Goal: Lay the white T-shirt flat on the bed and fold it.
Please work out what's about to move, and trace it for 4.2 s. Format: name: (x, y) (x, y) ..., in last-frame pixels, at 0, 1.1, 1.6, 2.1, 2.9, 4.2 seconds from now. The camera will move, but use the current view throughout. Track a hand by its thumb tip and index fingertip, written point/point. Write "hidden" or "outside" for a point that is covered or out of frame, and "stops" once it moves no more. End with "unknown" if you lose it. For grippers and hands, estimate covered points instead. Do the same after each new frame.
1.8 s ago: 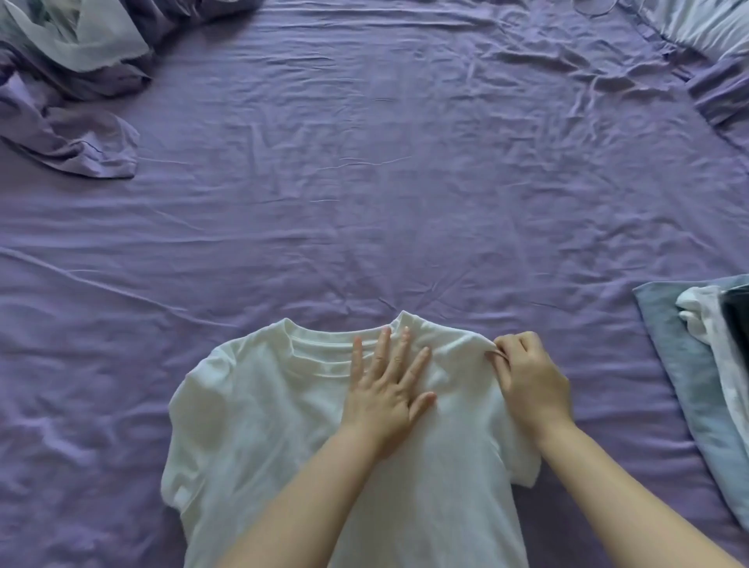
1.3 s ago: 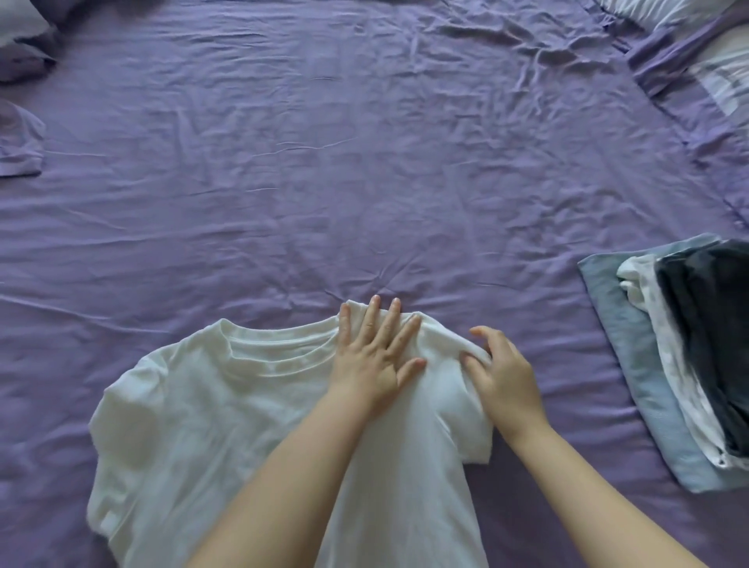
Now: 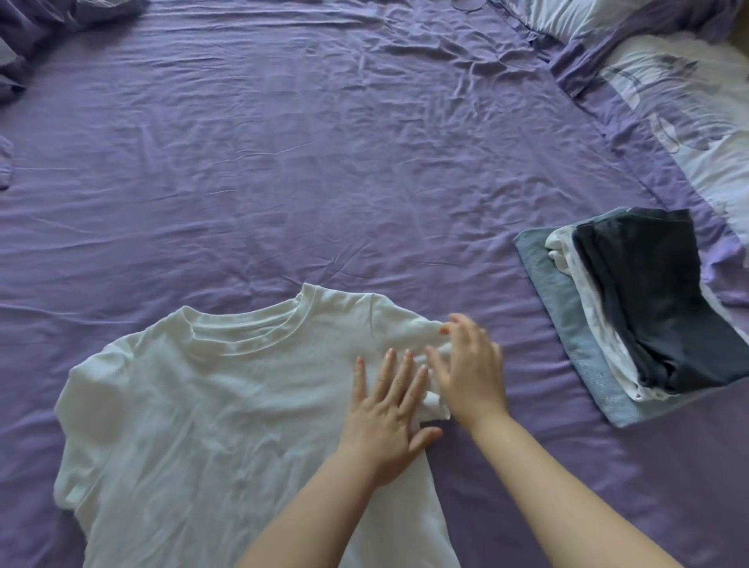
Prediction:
white T-shirt: (263, 480) (256, 478) (251, 480) (244, 506) (271, 494) (280, 531)
left hand: (440, 425)/(423, 362) (101, 374)/(94, 374) (30, 419)/(22, 426) (117, 405)/(133, 363) (395, 432)/(388, 385) (312, 548)/(301, 481)
right hand: (429, 351)/(440, 334) (161, 413)/(136, 380) (105, 446)/(116, 374) (246, 424)/(254, 370) (422, 354)/(427, 308) (324, 548)/(326, 489)

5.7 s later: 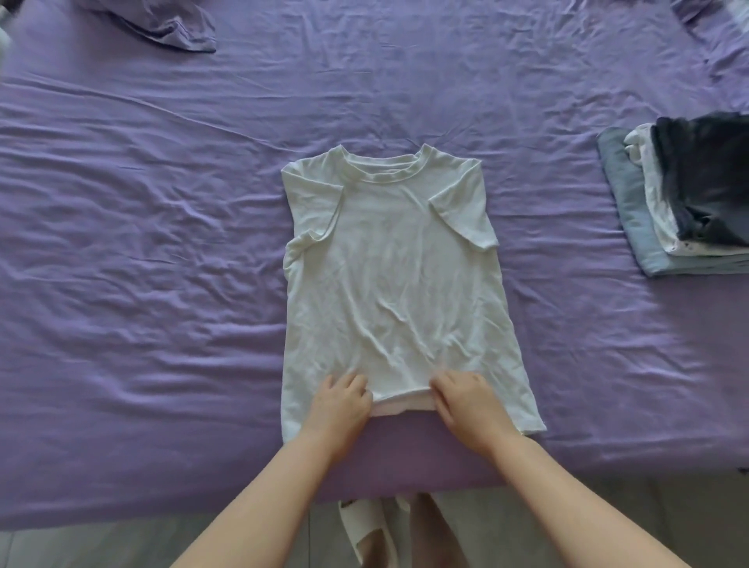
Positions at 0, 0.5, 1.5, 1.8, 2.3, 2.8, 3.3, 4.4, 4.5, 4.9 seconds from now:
white T-shirt: (396, 293) (397, 255) (386, 220) (387, 218) (384, 216) (387, 218) (397, 217) (384, 217) stops
left hand: (353, 408)/(359, 394) (364, 266)/(357, 258) (343, 151)/(340, 158) (340, 145)/(338, 148) (426, 185)/(431, 170) (447, 181)/(437, 158) (357, 215)/(352, 200) (464, 261)/(450, 241) (466, 265)/(452, 245) (478, 266)/(460, 248)
right hand: (434, 391)/(434, 392) (429, 251)/(431, 243) (414, 145)/(424, 158) (413, 155)/(421, 153) (437, 152)/(447, 153) (470, 170)/(463, 151) (368, 200)/(370, 188) (488, 242)/(500, 233) (494, 246)/(500, 235) (494, 244)/(508, 227)

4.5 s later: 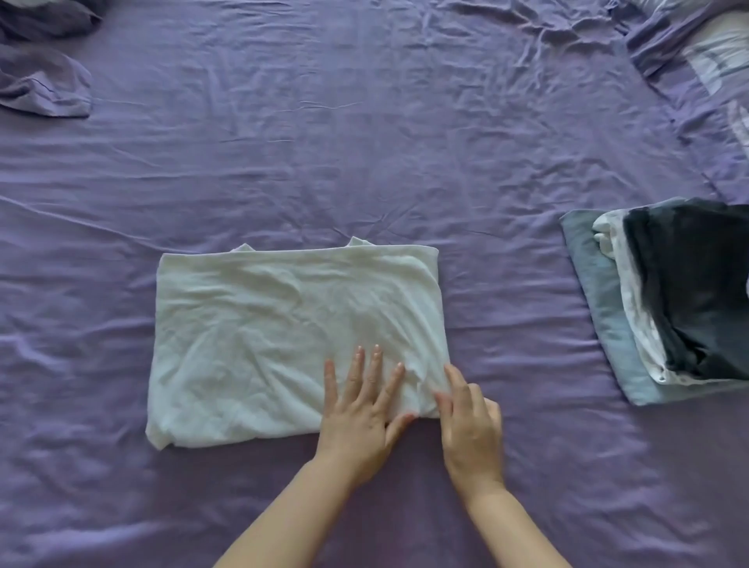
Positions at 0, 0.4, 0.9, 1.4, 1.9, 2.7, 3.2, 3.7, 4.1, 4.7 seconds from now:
white T-shirt: (297, 343) (297, 343) (290, 344) (273, 344) (267, 347) (252, 347) (265, 352) (499, 318) outside (695, 306)
left hand: (406, 410)/(391, 370) (420, 412)/(401, 373) (354, 315)/(371, 326) (316, 358)/(292, 330) (278, 358)/(270, 331) (189, 331)/(154, 337) (203, 318)/(198, 316) (467, 257)/(469, 248) (737, 263)/outside (715, 264)/(692, 254)
right hand: (439, 389)/(448, 367) (441, 377)/(459, 348) (386, 344)/(393, 298) (322, 290)/(292, 268) (309, 262)/(292, 261) (262, 329)/(307, 289) (295, 317)/(298, 291) (577, 271)/(575, 275) outside outside/(739, 285)

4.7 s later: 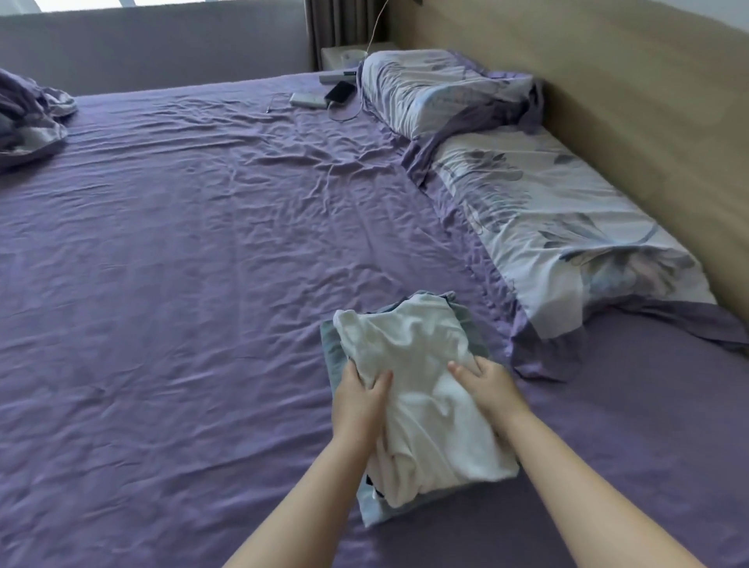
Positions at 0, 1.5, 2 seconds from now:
white T-shirt: (421, 398) (444, 377) (623, 406)
stack of folded clothes: (410, 451) (458, 467) (628, 525)
left hand: (388, 365)/(374, 357) (417, 377)/(386, 381) (592, 401)/(534, 395)
right hand: (449, 362)/(450, 371) (480, 378)/(503, 363) (675, 406)/(702, 391)

